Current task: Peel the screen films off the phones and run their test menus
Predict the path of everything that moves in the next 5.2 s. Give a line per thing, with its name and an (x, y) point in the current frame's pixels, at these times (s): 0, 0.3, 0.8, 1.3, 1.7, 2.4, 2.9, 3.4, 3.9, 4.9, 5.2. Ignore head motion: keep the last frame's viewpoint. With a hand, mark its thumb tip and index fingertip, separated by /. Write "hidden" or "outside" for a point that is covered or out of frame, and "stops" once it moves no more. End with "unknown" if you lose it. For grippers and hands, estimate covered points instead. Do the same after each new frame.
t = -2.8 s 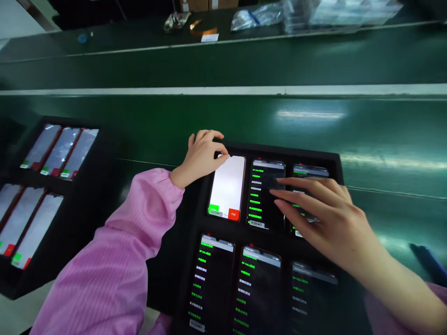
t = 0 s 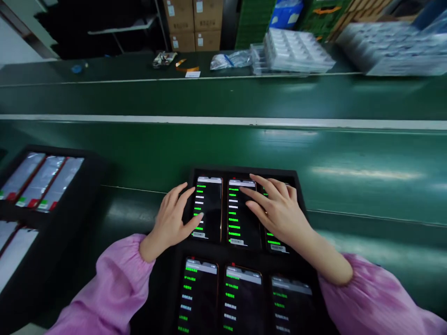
left hand: (197, 212)/(194, 189) (204, 204)/(201, 185) (182, 307)/(180, 277) (182, 310)/(180, 278) (170, 332)/(168, 298) outside (197, 235)/(198, 214) (187, 248)/(193, 226) outside/(186, 320) outside/(176, 307) outside/(171, 295)
right hand: (249, 200)/(243, 191) (284, 220)/(269, 211) outside/(305, 331) outside/(251, 302) outside outside (265, 265)/(263, 237) (254, 249)/(249, 239) outside outside outside

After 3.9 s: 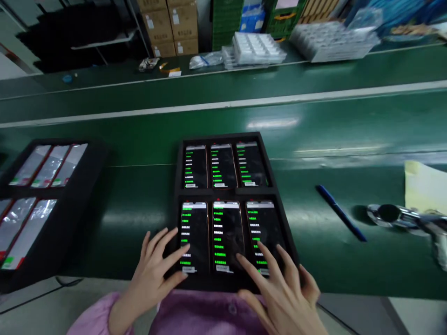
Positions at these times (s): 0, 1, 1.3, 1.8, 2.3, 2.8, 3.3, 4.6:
left hand: (180, 262)/(188, 243) (185, 251)/(179, 227) (186, 251)/(174, 224) (185, 253)/(184, 234) (186, 258)/(182, 236) (183, 274)/(184, 251) (183, 275)/(186, 251) (190, 272)/(189, 251)
right hand: (242, 278)/(239, 248) (282, 262)/(271, 241) (278, 265)/(268, 251) (278, 264)/(269, 251) (278, 263)/(268, 249) (279, 262)/(267, 249) (280, 263)/(267, 249) (239, 270)/(233, 253)

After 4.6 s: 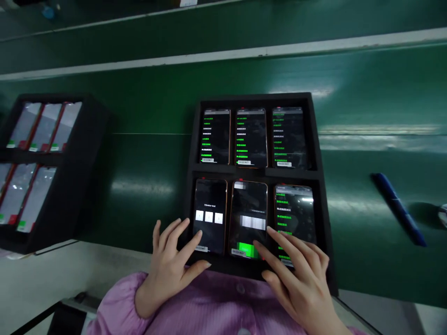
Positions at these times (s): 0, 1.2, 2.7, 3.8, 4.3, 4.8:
left hand: (203, 253)/(202, 232) (202, 150)/(205, 138) (202, 158)/(207, 147) (221, 147)/(222, 135) (246, 149)/(244, 133) (243, 168)/(242, 143)

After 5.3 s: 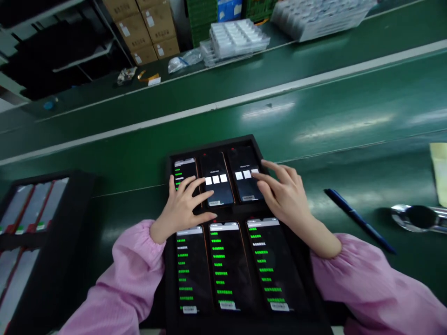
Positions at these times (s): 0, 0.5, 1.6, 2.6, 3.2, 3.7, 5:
left hand: (215, 213)/(212, 191) (216, 214)/(213, 194) (217, 215)/(213, 195) (224, 203)/(218, 181) (173, 210)/(175, 197) (179, 204)/(177, 189) (181, 213)/(180, 198)
right hand: (256, 180)/(250, 175) outside/(294, 314) outside/(234, 304) (238, 320)/(227, 290) (260, 191)/(249, 188) (240, 190)/(234, 184) (226, 191)/(222, 184)

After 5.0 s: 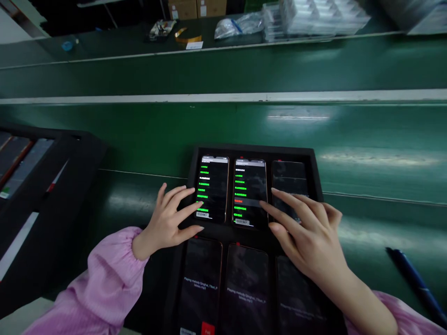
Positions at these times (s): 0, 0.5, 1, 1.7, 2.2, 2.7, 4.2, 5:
left hand: (199, 222)/(201, 204) (197, 222)/(198, 199) (196, 222)/(199, 198) (214, 152)/(205, 156) unknown
right hand: (268, 217)/(260, 204) (258, 224)/(253, 214) (258, 223)/(253, 213) (258, 221)/(252, 213) (256, 223)/(252, 214) (286, 203)/(270, 197) outside (325, 239)/(300, 226)

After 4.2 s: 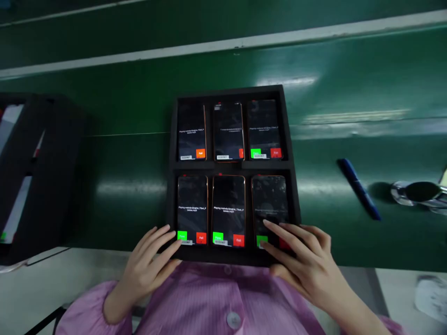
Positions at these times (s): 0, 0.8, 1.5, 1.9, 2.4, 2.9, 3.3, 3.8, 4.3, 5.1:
left hand: (172, 253)/(180, 242) (179, 169)/(175, 150) (185, 171)/(183, 152) (187, 115)/(184, 109) (183, 120)/(177, 107) (190, 127)/(184, 119) (190, 127)/(185, 120) (185, 125)/(185, 121) (186, 170)/(190, 162) (190, 206)/(191, 193)
right hand: (268, 271)/(260, 247) (285, 145)/(269, 145) (277, 117)/(267, 111) (258, 101)/(253, 110) (267, 105)/(256, 115) (258, 108)/(255, 118) (231, 153)/(225, 152) (232, 153)/(225, 154) (231, 155)/(223, 155) (276, 200)/(266, 189)

